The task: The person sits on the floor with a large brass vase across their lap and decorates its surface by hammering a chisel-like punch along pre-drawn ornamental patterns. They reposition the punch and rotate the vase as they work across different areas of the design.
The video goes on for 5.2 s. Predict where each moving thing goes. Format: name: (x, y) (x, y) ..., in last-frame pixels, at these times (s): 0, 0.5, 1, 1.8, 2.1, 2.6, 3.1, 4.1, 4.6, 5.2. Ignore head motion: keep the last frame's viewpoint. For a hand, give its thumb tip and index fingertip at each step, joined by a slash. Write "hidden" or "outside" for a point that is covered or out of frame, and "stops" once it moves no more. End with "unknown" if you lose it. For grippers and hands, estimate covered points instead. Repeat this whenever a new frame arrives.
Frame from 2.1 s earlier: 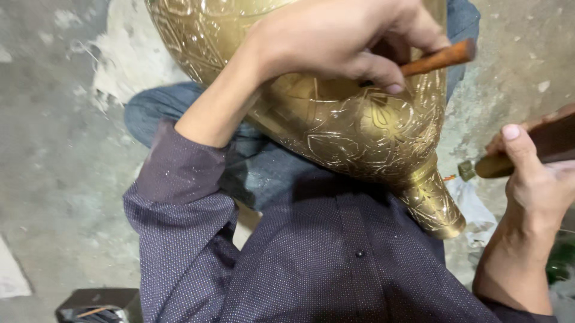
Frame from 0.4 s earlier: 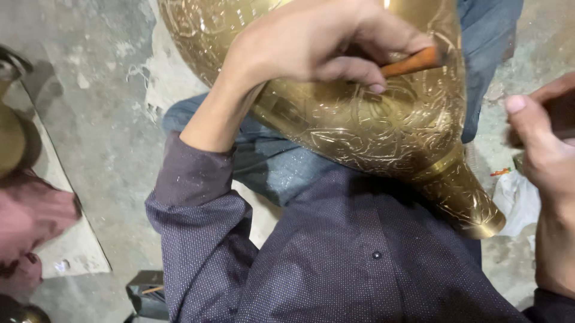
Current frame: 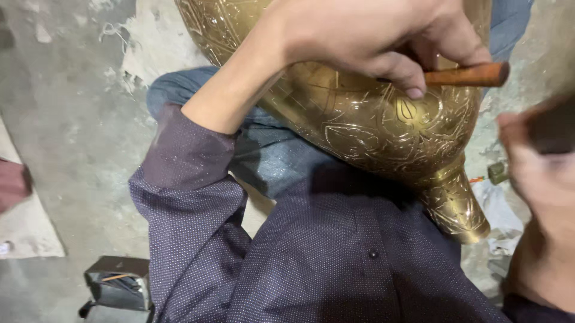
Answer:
orange-handled engraving punch: (447, 77) (466, 90) (479, 95) (475, 101) (477, 105) (460, 110) (451, 113) (437, 114) outside (129, 22)
dark wooden mallet stick: (555, 127) outside outside outside outside outside outside outside outside (451, 120)
left hand: (428, 89)/(482, 53) (445, 99)/(509, 67) (455, 113)/(530, 88) (453, 126)/(492, 108) (455, 115)/(489, 106) (441, 118)/(493, 98) (437, 119)/(494, 117) (412, 115)/(427, 106) (240, 8)/outside (143, 19)/(145, 13)
right hand: (523, 129)/(525, 137) (553, 146)/(548, 150) (563, 148)/(558, 156) (560, 141)/(573, 145) (574, 141)/(574, 149) (567, 160)/(571, 173) (556, 156)/(567, 152) (525, 139)/(542, 151) (513, 89)/(533, 95) (439, 118)/(450, 107)

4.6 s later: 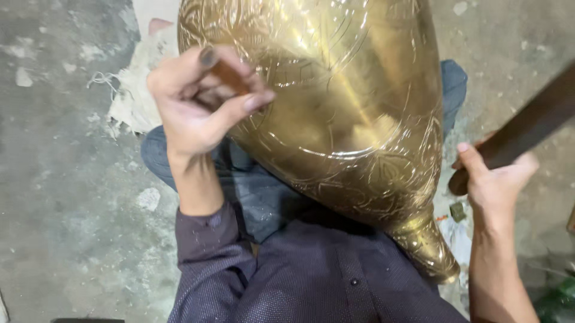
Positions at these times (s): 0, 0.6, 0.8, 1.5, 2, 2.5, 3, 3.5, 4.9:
large engraved brass vase: (319, 85) (319, 85) (319, 85) (310, 82) (308, 81) (305, 80) (312, 80) (314, 74) (340, 79)
orange-handled engraving punch: (229, 77) (139, 85) (139, 82) (147, 75) (151, 75) (152, 77) (163, 91) (178, 90) (384, 47)
dark wooden mallet stick: (530, 124) (414, 167) (427, 126) hidden hidden hidden hidden hidden (458, 97)
left hand: (254, 92)/(243, 63) (151, 83)/(155, 78) (152, 78)/(153, 73) (159, 77)/(158, 59) (161, 80)/(159, 52) (159, 81)/(160, 57) (163, 98)/(171, 75) (177, 91)/(182, 69) (393, 71)/(395, 20)
right hand: (459, 147)/(474, 152) (404, 165)/(412, 155) (407, 123)/(417, 111) outside/(333, 1) (357, 7)/(332, 18) outside/(331, 15) outside outside (427, 141)/(426, 135)

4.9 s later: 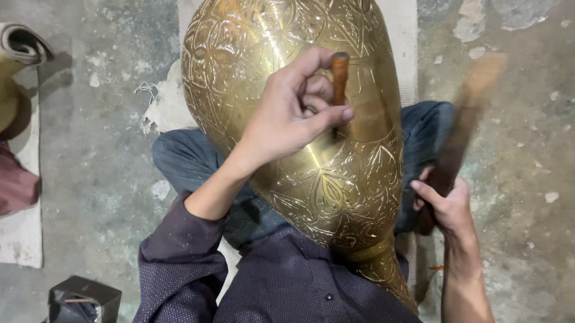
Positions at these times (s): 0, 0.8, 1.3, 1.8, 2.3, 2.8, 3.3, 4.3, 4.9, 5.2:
orange-handled engraving punch: (339, 92) (351, 100) (360, 105) (365, 111) (369, 116) (373, 124) (375, 128) (375, 136) (377, 142) (378, 144)
dark wooden mallet stick: (456, 144) (422, 116) (491, 118) (511, 122) (518, 170) (530, 171) (513, 140) (535, 218) stops
left hand: (347, 113)/(348, 71) (358, 118)/(360, 68) (361, 125)/(373, 75) (362, 129)/(377, 84) (370, 133)/(388, 91) (372, 136)/(394, 100) (374, 141)/(399, 111) (376, 153)/(401, 123) (373, 162)/(400, 131) (372, 163)/(402, 135)
right hand: (419, 184)/(422, 178) (444, 155)/(461, 140) (475, 145)/(482, 141) (477, 152)/(483, 146) (491, 161)/(497, 161) (503, 174)/(517, 187) (496, 181)/(503, 191) (507, 200)/(516, 205) (500, 214)/(516, 229) (496, 221)/(519, 233)

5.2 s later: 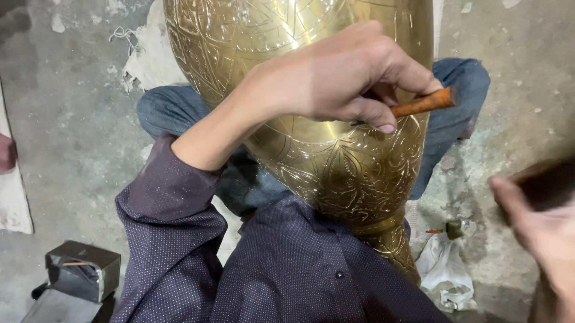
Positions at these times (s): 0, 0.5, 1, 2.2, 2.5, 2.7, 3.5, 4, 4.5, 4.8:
orange-handled engraving punch: (406, 109) (407, 116) (408, 121) (408, 140) (411, 142) (414, 143) (408, 154) (406, 158) (405, 163) (403, 165)
dark wooden mallet stick: (550, 187) (555, 215) (555, 212) (537, 252) (535, 263) (554, 251) (536, 237) (513, 219) (532, 282) (537, 284)
left hand: (397, 131)/(438, 98) (399, 130)/(449, 103) (401, 140)/(449, 113) (391, 155)/(423, 139) (395, 159)/(417, 136) (398, 157)/(427, 140) (391, 164)/(415, 150) (387, 168)/(437, 164) (385, 171)/(435, 166) (383, 174)/(429, 165)
right hand: (504, 190)/(525, 202) (505, 197)/(522, 198) (500, 205)/(521, 203) (474, 225)/(500, 232) (477, 233)/(497, 240) (483, 236)/(499, 246) (469, 241)/(491, 251) (473, 248)/(492, 253) (478, 247)/(498, 256) (476, 250)/(494, 261)

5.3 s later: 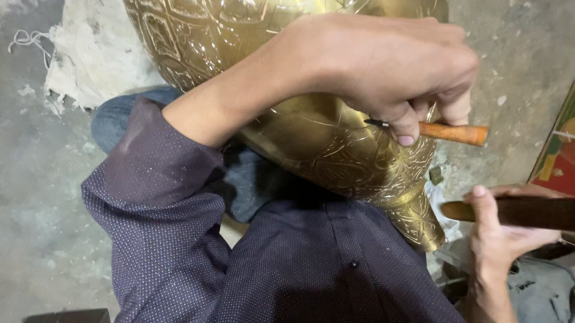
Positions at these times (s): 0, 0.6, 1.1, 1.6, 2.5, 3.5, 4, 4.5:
orange-handled engraving punch: (429, 130) (425, 132) (422, 135) (418, 137) (413, 141) (405, 146) (189, 27) outside
dark wooden mallet stick: (530, 212) (531, 211) (531, 215) (531, 207) (526, 214) (524, 214) (470, 114) (414, 127)
left hand: (413, 142)/(445, 129) (408, 144)/(406, 123) (409, 139)/(386, 102) (417, 141)/(380, 114) (404, 152)/(381, 138) (373, 139)/(365, 115) (212, 32)/outside (78, 2)/outside
right hand: (476, 191)/(492, 193) (476, 190)/(483, 196) (466, 190)/(487, 196) (469, 185)/(483, 191) (467, 186)/(485, 193) (463, 184)/(476, 195) (431, 152)/(448, 144) (401, 129)/(403, 113)

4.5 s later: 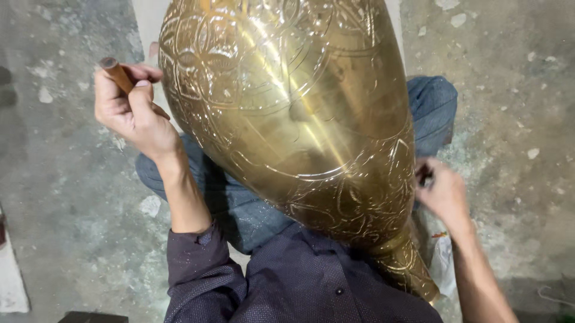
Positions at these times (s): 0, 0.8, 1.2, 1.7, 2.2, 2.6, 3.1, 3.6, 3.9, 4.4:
large engraved brass vase: (296, 99) (295, 101) (293, 104) (293, 98) (303, 99) (301, 94) (308, 95) stops
orange-handled engraving punch: (128, 84) (127, 83) (135, 103) (146, 115) (164, 119) (178, 122) (150, 116) (285, 84) (340, 76) (375, 83)
dark wooden mallet stick: (425, 178) (409, 234) (409, 234) hidden hidden hidden (423, 149) (414, 161) (479, 141) (481, 111)
left hand: (140, 84)/(142, 81) (139, 90)/(145, 78) (133, 99)/(156, 109) (144, 112)/(160, 108) (189, 110)/(191, 96) (181, 106)/(198, 104) (162, 117)/(163, 111) (304, 101)/(298, 87) (356, 96)/(358, 77) (376, 101)/(388, 51)
right hand: (417, 178)/(419, 163) (338, 32)/(322, 44) (340, 31)/(321, 44) (352, 33)/(330, 46) outside outside (404, 147)/(411, 132) (407, 171)/(418, 154) (444, 167)/(452, 147) (421, 160)/(425, 156)

